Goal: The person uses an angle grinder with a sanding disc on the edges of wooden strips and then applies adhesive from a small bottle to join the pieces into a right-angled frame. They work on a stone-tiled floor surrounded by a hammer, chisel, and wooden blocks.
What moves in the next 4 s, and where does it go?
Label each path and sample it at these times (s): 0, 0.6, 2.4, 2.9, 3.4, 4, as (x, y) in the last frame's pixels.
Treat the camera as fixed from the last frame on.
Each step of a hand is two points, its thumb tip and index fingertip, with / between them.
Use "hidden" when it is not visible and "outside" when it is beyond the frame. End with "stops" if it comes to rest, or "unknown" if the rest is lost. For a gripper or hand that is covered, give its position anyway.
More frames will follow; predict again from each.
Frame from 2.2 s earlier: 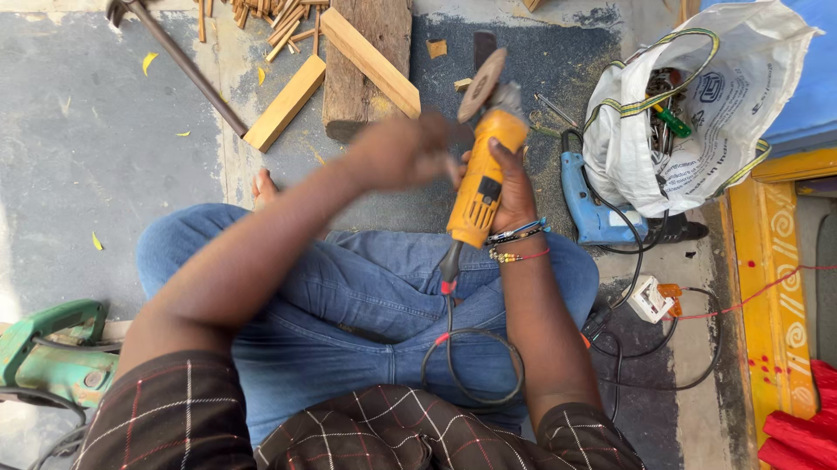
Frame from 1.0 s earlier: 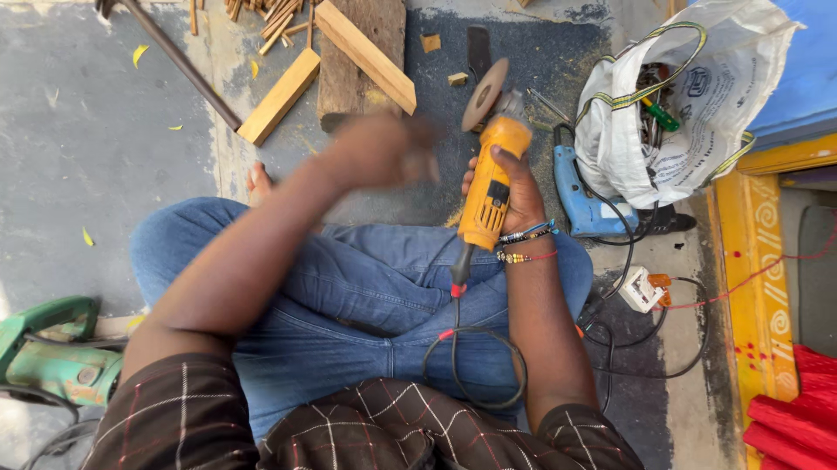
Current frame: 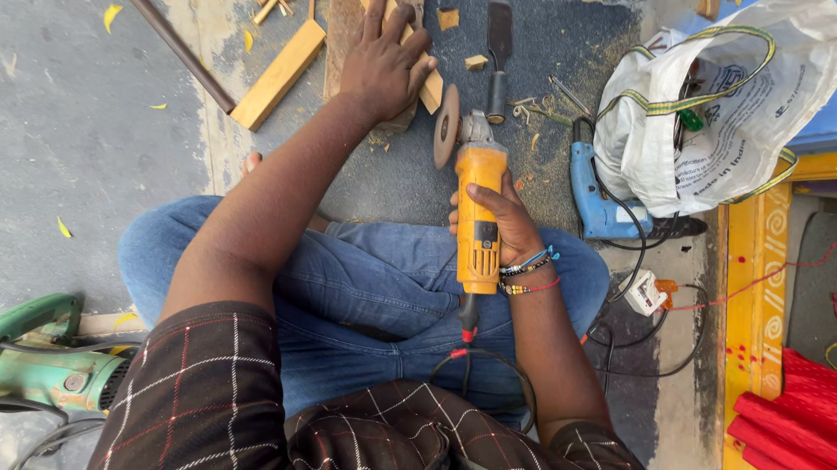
yellow angle grinder with sanding disc: (479, 198) (478, 195) (497, 187) (504, 191) (505, 191) (523, 193)
left hand: (432, 61)/(422, 43) (435, 60)/(419, 46) (424, 55)/(423, 45) (401, 66)/(412, 48) unknown
right hand: (471, 189)/(473, 166) (469, 184)/(472, 161) (489, 175)/(491, 165) (498, 178)/(506, 161) (501, 179)/(505, 161) (524, 167)/(519, 158)

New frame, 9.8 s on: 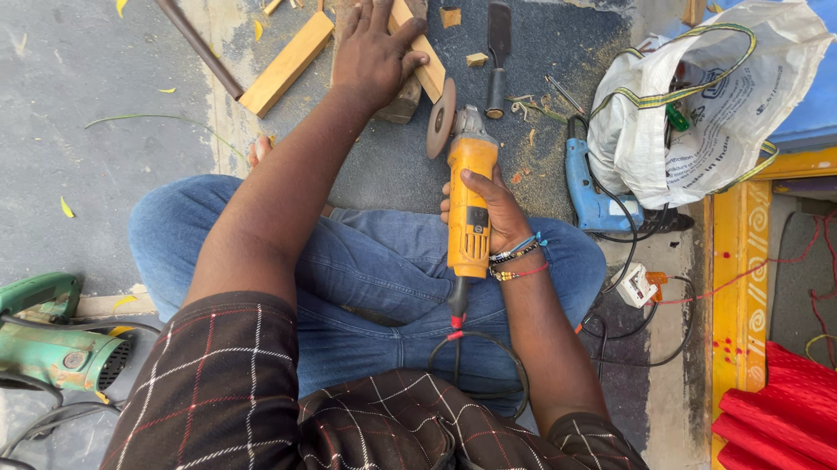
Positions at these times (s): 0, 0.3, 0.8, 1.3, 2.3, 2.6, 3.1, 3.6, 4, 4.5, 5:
yellow angle grinder with sanding disc: (471, 191) (468, 193) (467, 194) (470, 191) (469, 187) (468, 187) (471, 171) (466, 192) (469, 198) (472, 172) (472, 198)
right hand: (464, 175)/(462, 162) (461, 178)/(462, 164) (461, 179)/(460, 166) (462, 177)/(460, 164) (462, 169)/(459, 160) (463, 166)/(458, 158) (463, 158)/(459, 150) (462, 170)/(456, 161) (463, 172)/(457, 162) (466, 157)/(457, 155) (466, 178)/(464, 166)

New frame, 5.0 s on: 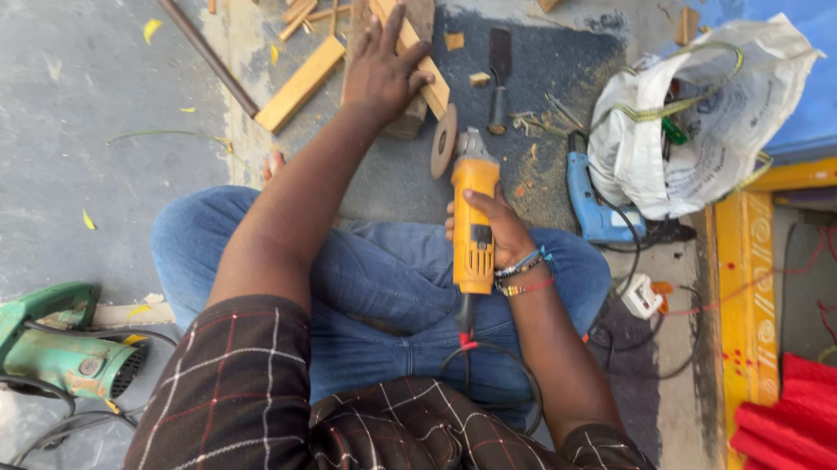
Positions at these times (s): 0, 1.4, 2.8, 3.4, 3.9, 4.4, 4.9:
yellow angle grinder with sanding disc: (475, 210) (512, 209) (508, 202) (493, 193) stops
pale mitred wooden strip: (411, 54) (268, 83) (226, 157) stops
pale mitred wooden strip: (301, 84) (301, 84) (397, 89) (409, 115) (417, 122) stops
left hand: (435, 74)/(428, 44) (254, 104)/(246, 86) (403, 98)/(413, 69) (427, 118)/(438, 80) stops
right hand: (469, 191)/(466, 180) (511, 196)/(505, 183) (506, 185)/(509, 171) (488, 178)/(496, 160) (480, 184)/(485, 165) stops

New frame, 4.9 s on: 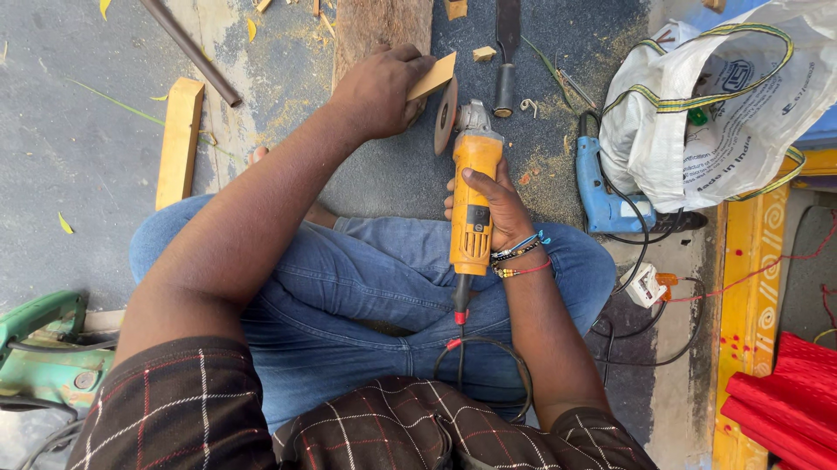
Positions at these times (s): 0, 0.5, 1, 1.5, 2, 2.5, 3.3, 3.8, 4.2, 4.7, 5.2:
yellow angle grinder with sanding disc: (475, 188) (473, 183) (471, 186) (476, 176) (477, 171) (476, 170) (474, 180) (470, 185) (472, 183) (478, 170) (476, 166)
right hand: (465, 174)/(471, 152) (465, 170)/(468, 153) (464, 168)/(469, 150) (469, 161)/(472, 145) (469, 155)/(471, 141) (470, 151)/(473, 136) (465, 168)/(468, 150) (466, 168)/(467, 152) (466, 166)/(469, 149) (471, 156)/(473, 142) (471, 148)/(467, 140)

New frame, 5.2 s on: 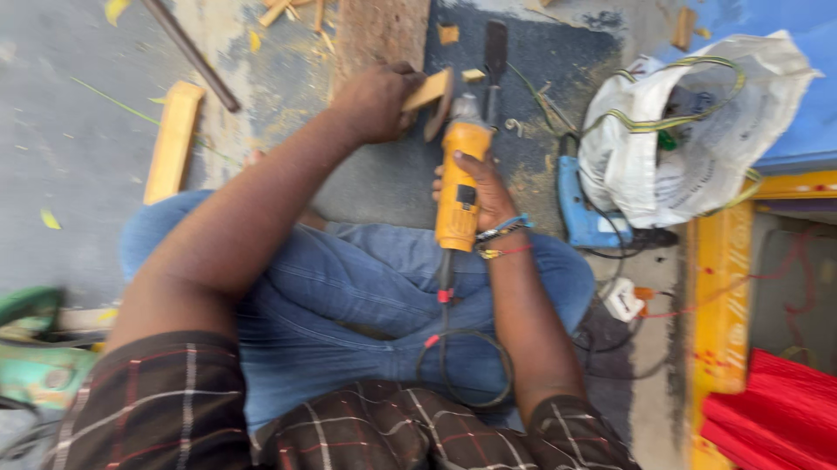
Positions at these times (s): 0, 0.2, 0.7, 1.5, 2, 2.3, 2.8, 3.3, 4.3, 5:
yellow angle grinder with sanding disc: (462, 172) (464, 177) (481, 178) (500, 170) (506, 173) (501, 173) (475, 185) (459, 211) (455, 207) (450, 195)
pale mitred wooden strip: (398, 106) (396, 99) (377, 71) (371, 56) (371, 56) (372, 54) (369, 56) (367, 51) (371, 51) (376, 62)
left hand: (405, 114)/(419, 72) (401, 95)/(417, 57) (393, 57)/(402, 55) (461, 264)/(485, 209) (458, 223)/(480, 188) (378, 72)/(404, 45) (390, 63)/(392, 47) (399, 68)/(399, 59) (399, 63)/(402, 55) (400, 71)/(404, 63)
right hand: (457, 154)/(454, 148) (462, 160)/(459, 152) (483, 160)/(477, 147) (508, 149)/(501, 139) (513, 150)/(504, 141) (503, 153)/(498, 142) (471, 171)/(475, 152) (451, 197)/(451, 178) (446, 197)/(443, 177) (443, 182)/(441, 163)

